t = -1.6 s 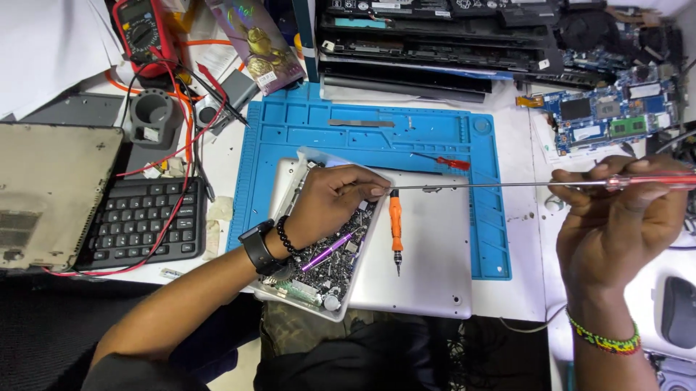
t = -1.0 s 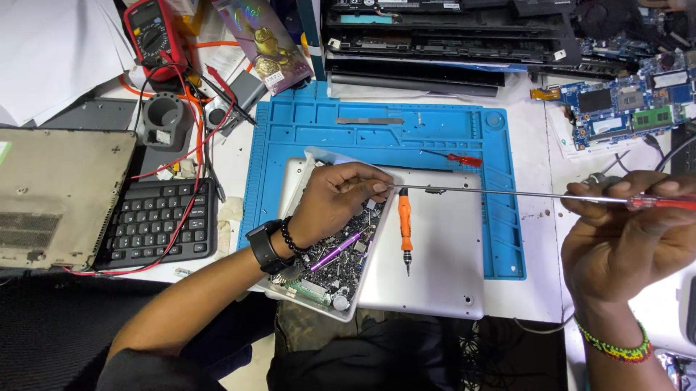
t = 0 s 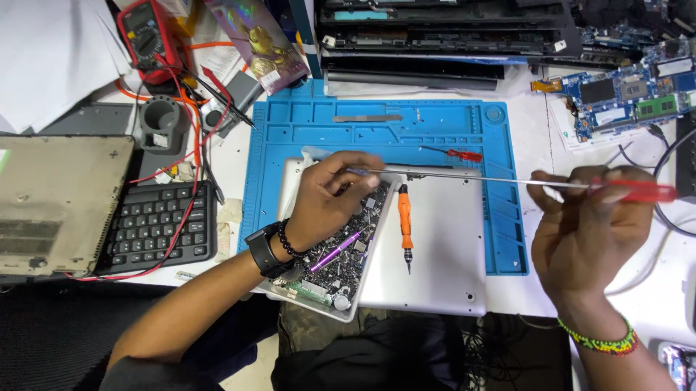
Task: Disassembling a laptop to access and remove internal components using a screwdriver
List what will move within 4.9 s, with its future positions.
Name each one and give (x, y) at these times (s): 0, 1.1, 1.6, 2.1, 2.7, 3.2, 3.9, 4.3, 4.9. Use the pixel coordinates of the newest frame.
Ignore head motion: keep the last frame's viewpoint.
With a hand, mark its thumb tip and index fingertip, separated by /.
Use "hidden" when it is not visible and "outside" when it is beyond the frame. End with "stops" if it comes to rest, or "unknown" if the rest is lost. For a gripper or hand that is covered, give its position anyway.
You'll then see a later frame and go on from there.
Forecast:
long red-handled screwdriver: (522, 181) (485, 107) (486, 105) (479, 104) (469, 108) (516, 102) (576, 131) (568, 127) (563, 125)
left hand: (375, 180)/(374, 156) (387, 195)/(394, 180) (386, 195)/(394, 179) stops
right hand: (620, 178)/(613, 178) (513, 88)/(517, 65) (512, 86)/(513, 64) (500, 87)/(503, 65) (477, 93)/(487, 76) (536, 77)/(543, 65) (608, 106)/(609, 99) (596, 103)/(600, 96) (586, 100)/(593, 95)

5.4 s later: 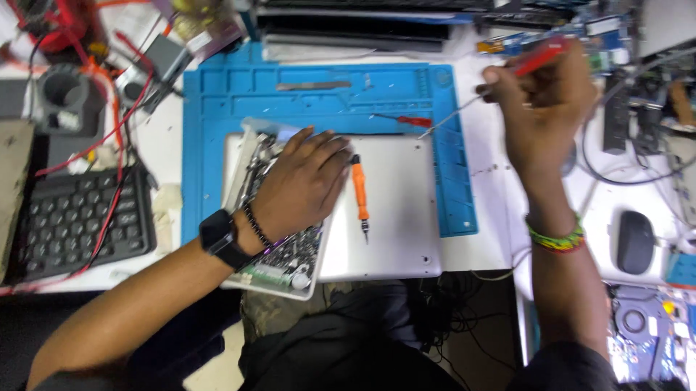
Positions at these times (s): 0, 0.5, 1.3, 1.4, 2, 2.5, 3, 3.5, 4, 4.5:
long red-handled screwdriver: (492, 90) (514, 97) (555, 96) (580, 90) (464, 128) (436, 147) (436, 148) (446, 138) (447, 136) (440, 142)
blue motherboard with white dots: hidden outside outside (604, 292) (515, 19) (516, 26) outside outside outside hidden
left hand: (348, 171)/(353, 151) outside (490, 254)/(487, 249) (437, 205)/(437, 190) (416, 16)/(412, 8) (458, 19)/(454, 12) outside outside (550, 18)/(548, 6) (472, 110)/(469, 95)
right hand: (486, 69)/(520, 71) (527, 74)/(515, 68) (605, 66)/(589, 64) (619, 85)/(612, 67) (519, 85)/(507, 75) (481, 94)/(466, 101) (479, 95)/(462, 102) (483, 88)/(467, 95) (483, 84)/(468, 92) (471, 95)/(467, 103)

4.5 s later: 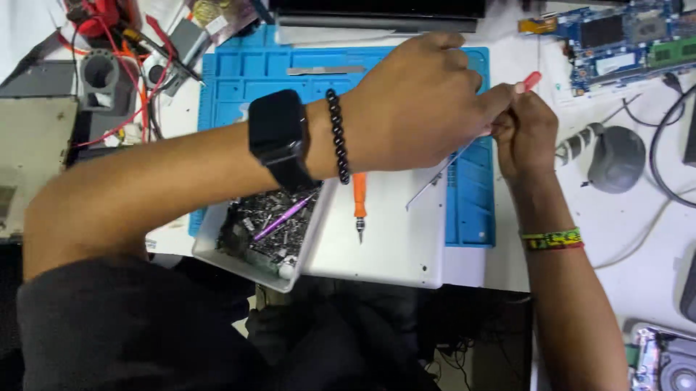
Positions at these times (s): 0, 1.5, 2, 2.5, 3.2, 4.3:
long red-handled screwdriver: (471, 142) (460, 168) (456, 174) (451, 174) (430, 164) hidden
left hand: (490, 114)/(488, 95) (254, 149)/(237, 112) (262, 154)/(257, 155) (263, 150)/(252, 166) (278, 169)/(272, 165) (267, 221)/(267, 217)
right hand: (514, 89)/(508, 99) (484, 119)/(473, 121) (483, 121)/(471, 124) (478, 118)/(470, 124) (467, 111)/(455, 118) unknown

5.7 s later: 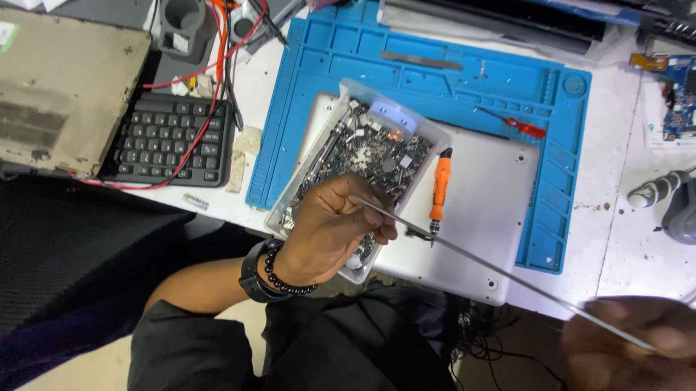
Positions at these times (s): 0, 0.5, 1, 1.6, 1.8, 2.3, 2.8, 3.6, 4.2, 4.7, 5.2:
long red-handled screwdriver: (544, 293) (552, 244) (562, 187) (530, 207) (526, 204) (522, 202) (521, 200) (516, 205) stops
small purple screwdriver: (355, 205) (355, 205) (355, 205) (361, 171) (354, 165) (336, 149) stops
left hand: (385, 216)/(374, 217) (350, 143)/(360, 148) (335, 209)/(349, 186) (351, 233)/(346, 219) (338, 170)/(323, 184) (328, 202)/(327, 203) (316, 190)/(332, 191) (340, 199)/(345, 179) (329, 186)/(341, 180) (296, 219)/(310, 214) (289, 213)/(306, 207)

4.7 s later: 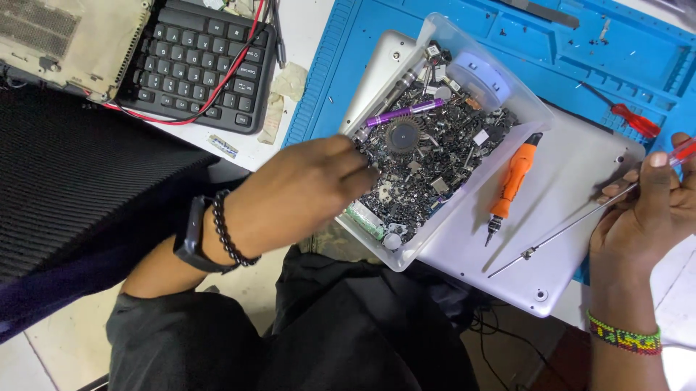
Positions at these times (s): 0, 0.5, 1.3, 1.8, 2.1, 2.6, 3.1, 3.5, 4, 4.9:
left hand: (345, 190)/(364, 188) (338, 181)/(360, 178) (345, 171)/(350, 180) (376, 165)/(387, 170) (365, 166)/(379, 169) (338, 192)/(379, 165) (433, 308)/(414, 221) (411, 290)/(386, 182) (439, 275)/(441, 213) (334, 180)/(361, 166)

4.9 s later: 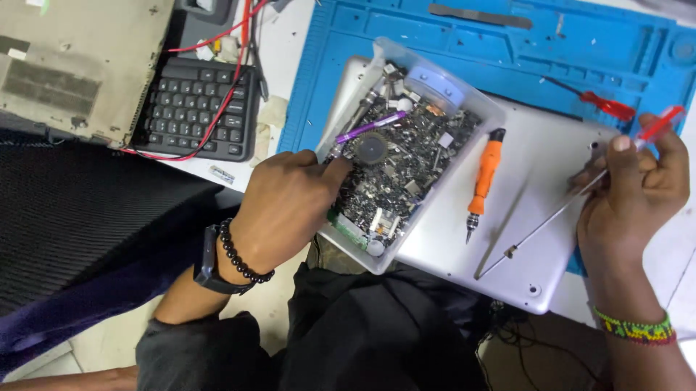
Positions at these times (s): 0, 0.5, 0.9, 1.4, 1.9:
left hand: (310, 193)/(332, 178) (325, 180)/(336, 180) (344, 185)/(352, 176) (355, 205)/(355, 195) (352, 209)/(350, 195)

